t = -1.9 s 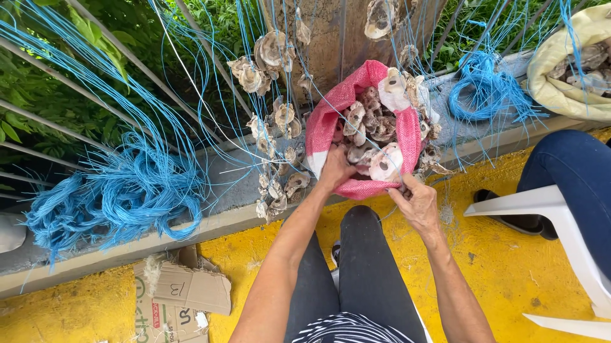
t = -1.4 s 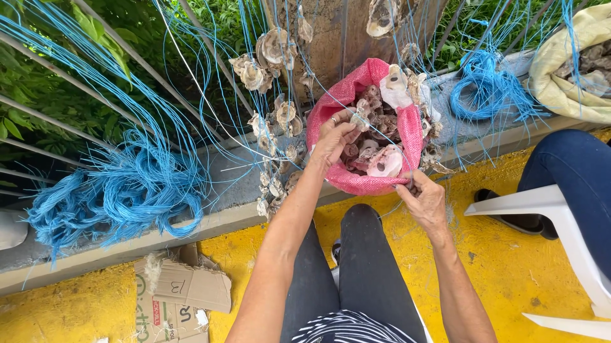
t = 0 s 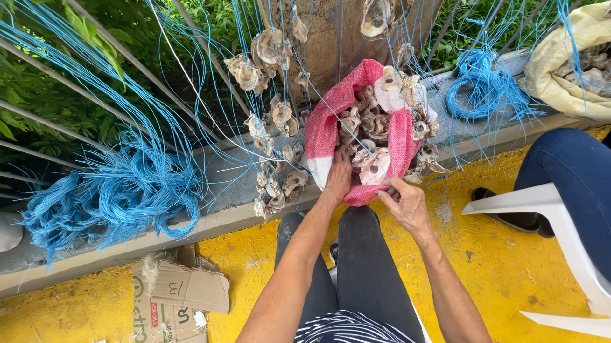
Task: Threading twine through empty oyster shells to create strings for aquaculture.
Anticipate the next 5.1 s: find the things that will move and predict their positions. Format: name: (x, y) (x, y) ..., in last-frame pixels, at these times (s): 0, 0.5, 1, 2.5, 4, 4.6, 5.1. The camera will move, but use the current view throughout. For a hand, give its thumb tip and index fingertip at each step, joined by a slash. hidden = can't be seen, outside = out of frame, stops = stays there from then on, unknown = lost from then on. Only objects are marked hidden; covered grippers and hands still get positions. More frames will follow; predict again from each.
blue twine strand: (348, 131) (352, 129) (357, 129) (358, 123) (378, 92) (361, 109) (452, 145)
large white oyster shell: hidden hidden hidden hidden (355, 148) (346, 161) (329, 153)
left hand: (344, 168)/(345, 157) (349, 176)/(346, 158) (339, 164)/(343, 161) (347, 155)/(343, 147) (343, 151)/(350, 145) (344, 163)/(337, 143) (334, 153)/(332, 147)
right hand: (379, 193)/(383, 188) (381, 191)/(386, 186) (382, 188)/(387, 183) (385, 184)/(389, 180) (395, 173)/(390, 162) (366, 168)/(367, 161) (396, 146)/(385, 148)

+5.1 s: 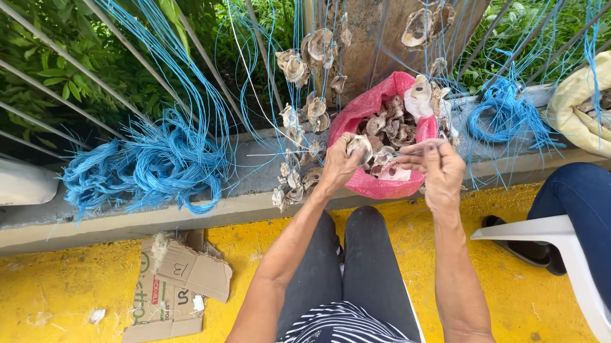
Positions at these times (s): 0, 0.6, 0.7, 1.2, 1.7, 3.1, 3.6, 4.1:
blue twine strand: (482, 149) (497, 148) (497, 147) (496, 150) (473, 155) (390, 63) (405, 76) outside
large white oyster shell: (359, 148) (362, 144) (364, 144) (360, 145) (371, 175) (378, 163) (386, 23) (399, 21)
left hand: (364, 147)/(363, 143) (364, 146)/(364, 126) (366, 146)/(366, 127) (361, 145)/(361, 123) (372, 165)/(377, 155) (380, 140)/(396, 142) outside/(401, 6) outside/(407, 1)
right hand: (428, 144)/(416, 146) (441, 158)/(426, 156) (437, 157)/(423, 155) (437, 159)/(423, 157) (389, 170)/(382, 162) (393, 163)/(384, 152) (426, 123)/(422, 120) (421, 21)/(400, 31)

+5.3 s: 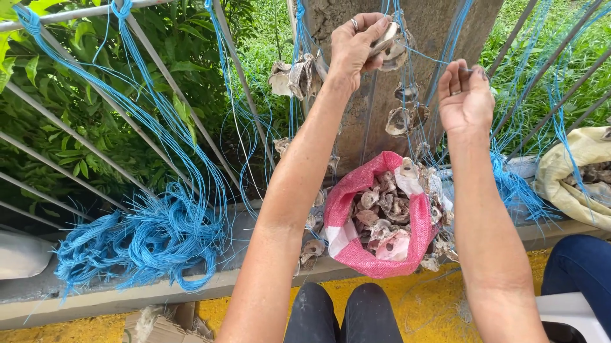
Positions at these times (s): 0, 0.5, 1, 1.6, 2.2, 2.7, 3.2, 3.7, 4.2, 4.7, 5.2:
blue twine strand: (434, 60) (427, 65) (407, 28) (400, 19) (403, 15) (405, 36) (379, 144) (380, 147) (384, 155) (370, 182) (374, 182)
large white oyster shell: (384, 39) (387, 35) (396, 42) (391, 36) (394, 38) (394, 44) (393, 51) (392, 50) hidden hidden hidden
left hand: (383, 19)/(384, 18) (388, 16)/(390, 15) (395, 25)/(396, 20) (386, 15)/(387, 13) (392, 18)/(395, 18) (396, 30)/(395, 27) (381, 40)/(386, 32) (385, 36)/(382, 36) unknown
right hand: (482, 71)/(472, 70) (418, 70)/(402, 69) (428, 4)/outside (407, 14)/(413, 4) (405, 14)/(401, 20) (413, 50)/(416, 53) (378, 222)/(366, 214) (380, 242)/(372, 239) (379, 245)/(372, 243) (371, 321)/(364, 320) (367, 340)/(364, 339)

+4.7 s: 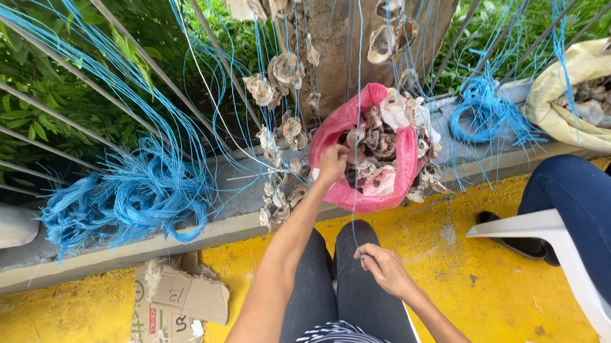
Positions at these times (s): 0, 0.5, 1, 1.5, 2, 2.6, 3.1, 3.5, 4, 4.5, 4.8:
blue twine strand: (358, 119) (362, 119) (391, 146) (448, 171) (433, 160) (419, 156) (505, 129) (552, 147) (554, 151) (549, 151) (514, 155)
small pale oyster shell: (355, 137) (355, 139) (355, 140) (355, 142) (352, 179) stops
gray-brown oyster shell: hidden hidden hidden hidden hidden hidden (362, 139) (352, 148) (365, 146) (364, 153) (379, 159)
left hand: (345, 155)/(348, 150) (362, 146)/(355, 135) (348, 149)/(343, 137) (350, 156)/(348, 138) (353, 153)/(359, 145) (373, 134)/(365, 122) (358, 142)/(344, 117) (345, 151)/(337, 120) (361, 146)/(359, 133) (357, 152)/(358, 142) (374, 158)/(378, 145)
right hand: (366, 256)/(359, 255) (363, 273)/(360, 272) (380, 275)/(375, 280) (409, 225)/(404, 218) (404, 222)/(398, 218) (397, 223)/(391, 220) (431, 180)/(422, 176) (461, 182)/(452, 178) (465, 185)/(456, 179) (459, 180)/(451, 174) (412, 176)/(406, 167)

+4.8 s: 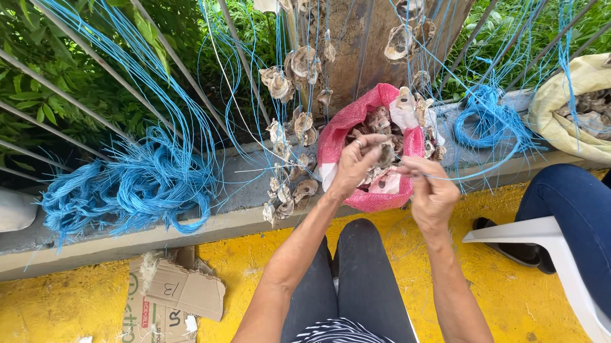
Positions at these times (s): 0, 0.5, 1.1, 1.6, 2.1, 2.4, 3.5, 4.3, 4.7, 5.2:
blue twine strand: (516, 149) (453, 151) (355, 53) (371, 56) (397, 78) (412, 79) (417, 5) (406, 9) (405, 64) (386, 111)
gray-brown oyster shell: (384, 152) (373, 166) (343, 124) (369, 117) (378, 37) (387, 35) (391, 26) (398, 31) (392, 26) (393, 32)
left hand: (379, 151)/(383, 140) (374, 152)/(382, 145) (343, 102)/(354, 101) (370, 94)/(379, 93) (378, 20)/(386, 25) (386, 26)/(390, 30) (390, 22)/(396, 27) (395, 26)/(394, 26) (392, 22)/(391, 10) (389, 28)/(398, 14)
right hand: (416, 167)/(411, 158) (397, 172)/(392, 159) (439, 159)/(434, 151) (384, 125)/(376, 128) (414, 105)/(408, 106) (440, 61)/(440, 53) (404, 8)/outside (409, 21)/(410, 20) (419, 113)/(415, 119) (385, 205)/(374, 199)

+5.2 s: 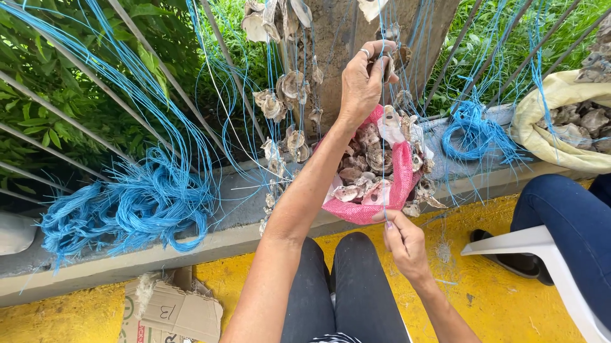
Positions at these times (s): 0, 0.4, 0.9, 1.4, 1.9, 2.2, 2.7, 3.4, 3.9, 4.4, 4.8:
blue twine strand: (384, 133) (379, 138) (381, 149) (387, 153) (380, 157) (378, 155) (377, 157) (480, 167) (436, 89) (411, 161) (338, 161)
gray-brown oyster shell: (388, 66) (383, 77) (387, 88) (385, 73) stops
small cream oyster shell: hidden hidden hidden hidden hidden hidden (358, 145) (353, 149) (363, 157) (375, 154) (372, 156)
left hand: (383, 58)/(391, 46) (374, 74)/(385, 59) (384, 73)/(378, 56) (379, 82)/(369, 70) (351, 174)/(359, 149) (351, 168)/(359, 156) (355, 155)/(350, 148) (355, 158)/(352, 138) (343, 148)/(367, 165) (345, 153)/(363, 163) (372, 170)/(364, 160)
right hand: (388, 224)/(376, 218) (384, 228)/(374, 225) (382, 244)/(375, 240) (392, 246)/(387, 241) (387, 268)/(381, 265) (384, 274)/(379, 270) (389, 274)/(382, 269) (434, 195)/(432, 191) (397, 166)/(400, 156) (386, 155)/(381, 152) (382, 160)/(379, 155)

